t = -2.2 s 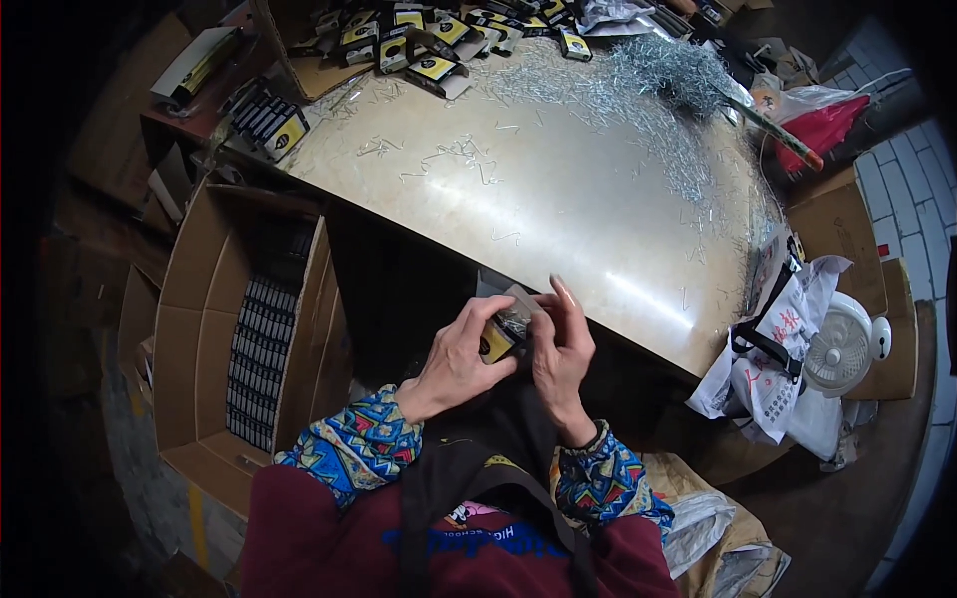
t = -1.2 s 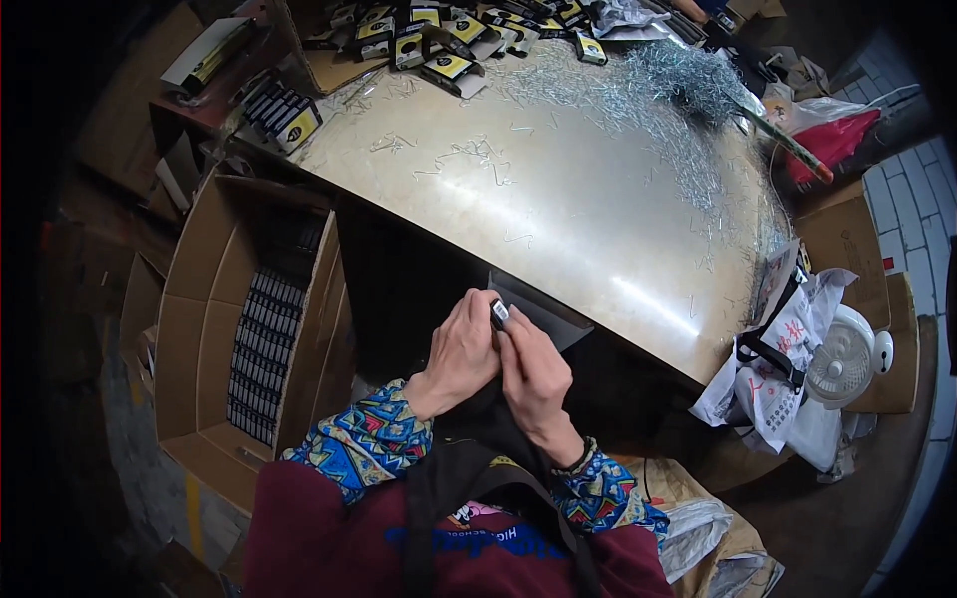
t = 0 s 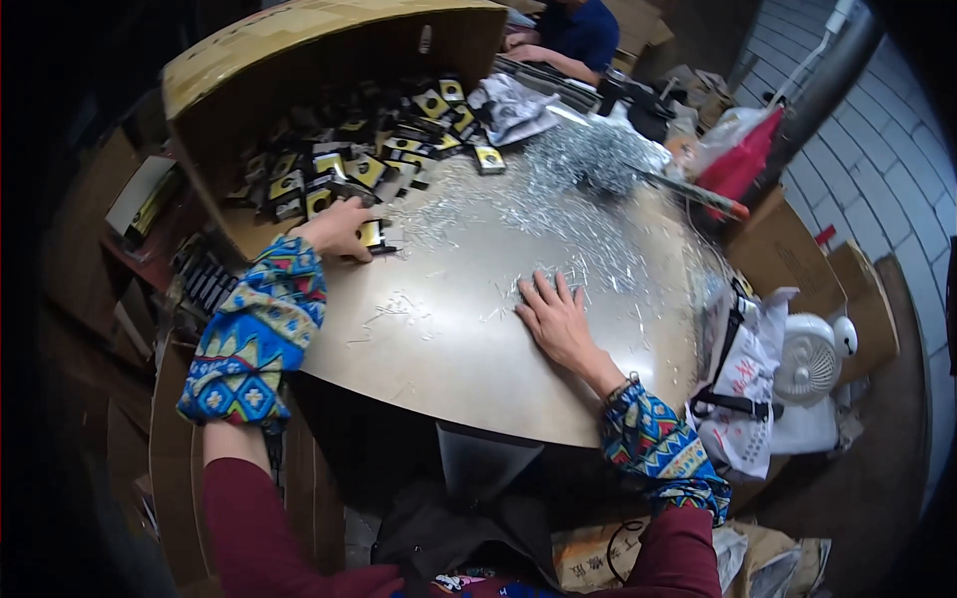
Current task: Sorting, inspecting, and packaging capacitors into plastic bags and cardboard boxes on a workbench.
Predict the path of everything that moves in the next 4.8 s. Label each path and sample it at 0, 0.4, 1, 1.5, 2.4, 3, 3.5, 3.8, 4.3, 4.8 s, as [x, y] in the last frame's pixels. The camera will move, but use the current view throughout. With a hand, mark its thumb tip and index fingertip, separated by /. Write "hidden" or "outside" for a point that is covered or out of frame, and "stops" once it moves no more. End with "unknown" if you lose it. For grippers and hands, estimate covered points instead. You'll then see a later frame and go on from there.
small black and yellow box: [371, 235] [377, 369] [462, 521] [467, 523] [455, 512] [457, 480] [452, 472] [457, 478] [457, 472] [455, 466]
bunch of small metal pins: [535, 293] [544, 335] [498, 411] [474, 496] [462, 500] [462, 475] [463, 453] hidden hidden hidden
left hand: [363, 258]/[371, 219] [368, 334]/[380, 334] [463, 505]/[462, 489] [467, 504]/[465, 492] [471, 524]/[453, 475] [477, 484]/[442, 435] [474, 478]/[441, 433] [472, 480]/[455, 452] [472, 477]/[445, 443] [467, 468]/[448, 437]
right hand: [520, 310]/[522, 285] [568, 317]/[567, 299] [475, 408]/[485, 376] [452, 362]/[422, 335] [477, 498]/[467, 487] [476, 483]/[468, 456] [485, 481]/[481, 457] [469, 479]/[468, 456] [469, 467]/[469, 448] [468, 464]/[463, 452]

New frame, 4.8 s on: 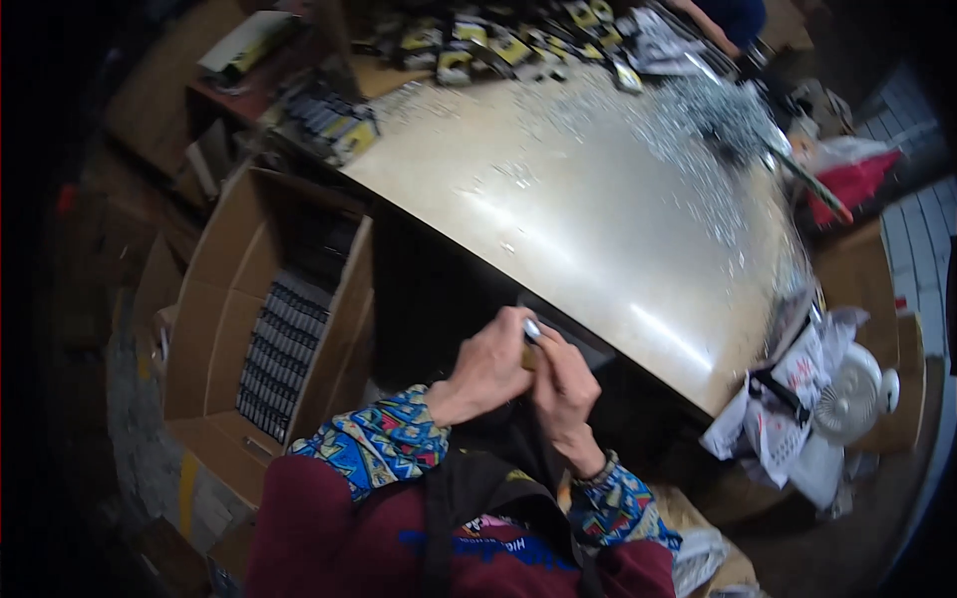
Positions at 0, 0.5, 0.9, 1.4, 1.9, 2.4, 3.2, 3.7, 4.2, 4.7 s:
small black and yellow box: [531, 342] [462, 256] [415, 196] [371, 140] stops
small black and yellow box: [453, 66] [453, 66] [478, 125] [521, 232] [485, 400] [496, 415] [479, 401] [530, 361] [534, 345] [538, 342]
bunch of small metal pins: hidden hidden [618, 156] [625, 255] [613, 251] [531, 368] [480, 398] [541, 350] hidden hidden
left hand: [531, 356]/[525, 318] [437, 113]/[429, 83] [461, 80]/[433, 67] [542, 200]/[542, 205] [493, 390]/[496, 379] [499, 396]/[505, 384] [495, 415]/[480, 370] [534, 382]/[529, 320] [544, 369]/[536, 307] [549, 361]/[543, 317]
right hand: [538, 349]/[540, 334] [497, 185]/[501, 156] [592, 160]/[598, 142] [670, 224]/[679, 212] [594, 234]/[602, 210] [564, 350]/[568, 315] [529, 397]/[525, 377] [566, 358]/[566, 347] [545, 357]/[556, 328] [554, 353]/[569, 325]

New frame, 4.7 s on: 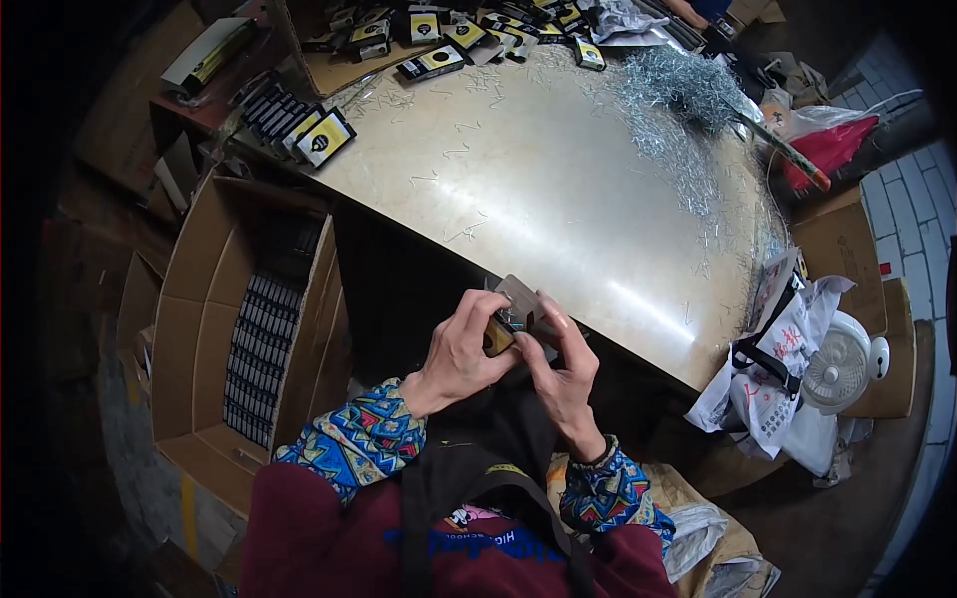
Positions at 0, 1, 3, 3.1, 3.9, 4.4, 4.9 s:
small black and yellow box: [504, 326] [497, 329] [343, 143] stops
small black and yellow box: [432, 63] [432, 63] [483, 116] [479, 134] [435, 371] [475, 406] [481, 390]
bunch of small metal pins: hidden hidden [619, 231] [619, 231] [557, 236] [502, 352] [481, 386]
left hand: [518, 344]/[506, 299] [505, 337]/[491, 305] [488, 108]/[477, 65] [487, 134]/[472, 92] [446, 351]/[449, 343] [484, 389]/[482, 373] [492, 406]/[471, 374]
right hand: [522, 335]/[534, 306] [507, 340]/[507, 323] [684, 223]/[691, 210] [687, 224]/[694, 212] [539, 227]/[551, 199] [533, 339]/[537, 303] [501, 398]/[490, 370]

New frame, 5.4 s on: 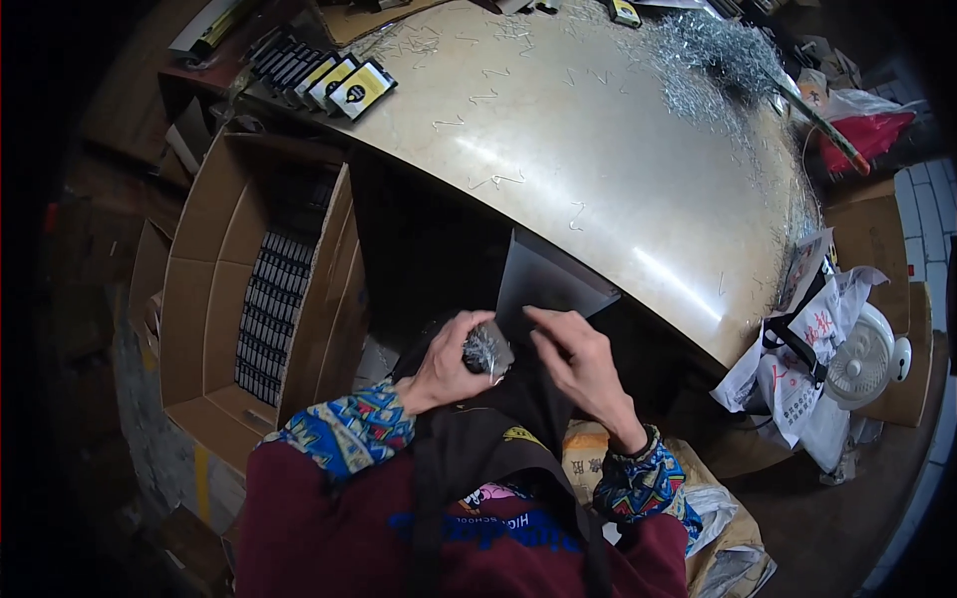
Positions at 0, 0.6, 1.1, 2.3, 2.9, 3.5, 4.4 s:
small black and yellow box: [483, 351] [528, 303] [552, 273] [554, 269] [550, 262] [554, 264] [546, 266]
bunch of small metal pins: [484, 347] [532, 298] [570, 266] [567, 266] [565, 262] [564, 257] hidden
left hand: [493, 369]/[491, 309] [540, 330]/[536, 247] [545, 309]/[542, 231] [546, 299]/[555, 208] [551, 296]/[542, 213] [542, 292]/[567, 215] [554, 292]/[550, 231]
right hand: [537, 336]/[531, 310] [565, 295]/[566, 285] [601, 269]/[601, 262] [596, 265]/[594, 252] [573, 270]/[581, 238] [593, 256]/[593, 240] [565, 270]/[572, 245]

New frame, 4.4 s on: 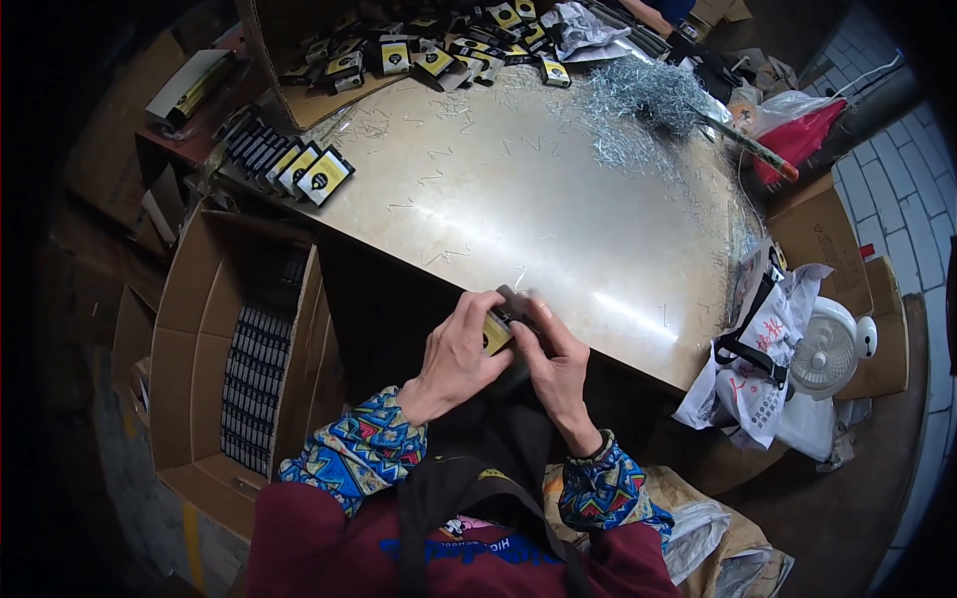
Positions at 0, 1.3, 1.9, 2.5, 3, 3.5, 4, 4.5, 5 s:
small black and yellow box: [499, 326] [498, 331] [385, 171] [374, 159] stops
small black and yellow box: [395, 57] [395, 57] [395, 57] [393, 54] [461, 89] [417, 373] [463, 419] [467, 412] [443, 397]
bunch of small metal pins: hidden hidden hidden [578, 194] [572, 242] [550, 262] [487, 358] [468, 412] [444, 396]
left hand: [510, 348]/[499, 295] [508, 345]/[494, 305] [388, 188]/[381, 150] [420, 82]/[437, 58] [473, 76]/[449, 95] [410, 355]/[418, 343] [465, 406]/[471, 396] [478, 432]/[459, 398] [472, 414]/[451, 372]
right hand: [517, 328]/[520, 305] [507, 344]/[507, 324] [588, 226]/[590, 208] [590, 153]/[595, 143] [575, 229]/[580, 208] [567, 250]/[578, 220] [532, 333]/[529, 295] [494, 418]/[475, 393] [504, 387]/[494, 370]

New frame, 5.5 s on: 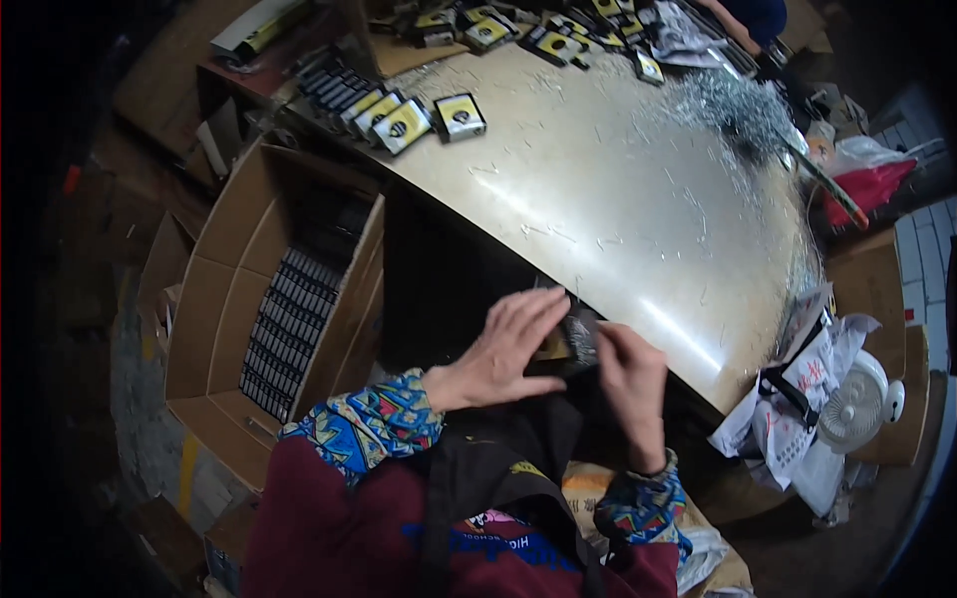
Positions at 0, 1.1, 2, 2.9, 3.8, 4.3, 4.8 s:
small black and yellow box: [459, 115] [454, 131] [419, 127] stops
small black and yellow box: [564, 338] [614, 323] [589, 295] [581, 300] [580, 310] [580, 314] [589, 315]
bunch of small metal pins: [580, 332] [630, 320] [585, 291] [572, 292] [574, 299] [579, 303] [585, 307]
left hand: [555, 374]/[562, 302] [443, 159]/[448, 145] [568, 325]/[559, 271] [571, 334]/[565, 267] [566, 336]/[568, 267] [564, 339]/[578, 275] [576, 350]/[589, 278]
right hand: [601, 338]/[600, 328] [651, 319]/[646, 312] [613, 301]/[620, 289] [582, 324]/[590, 290] [574, 329]/[578, 312] [575, 330]/[576, 309] [604, 314]/[602, 305]

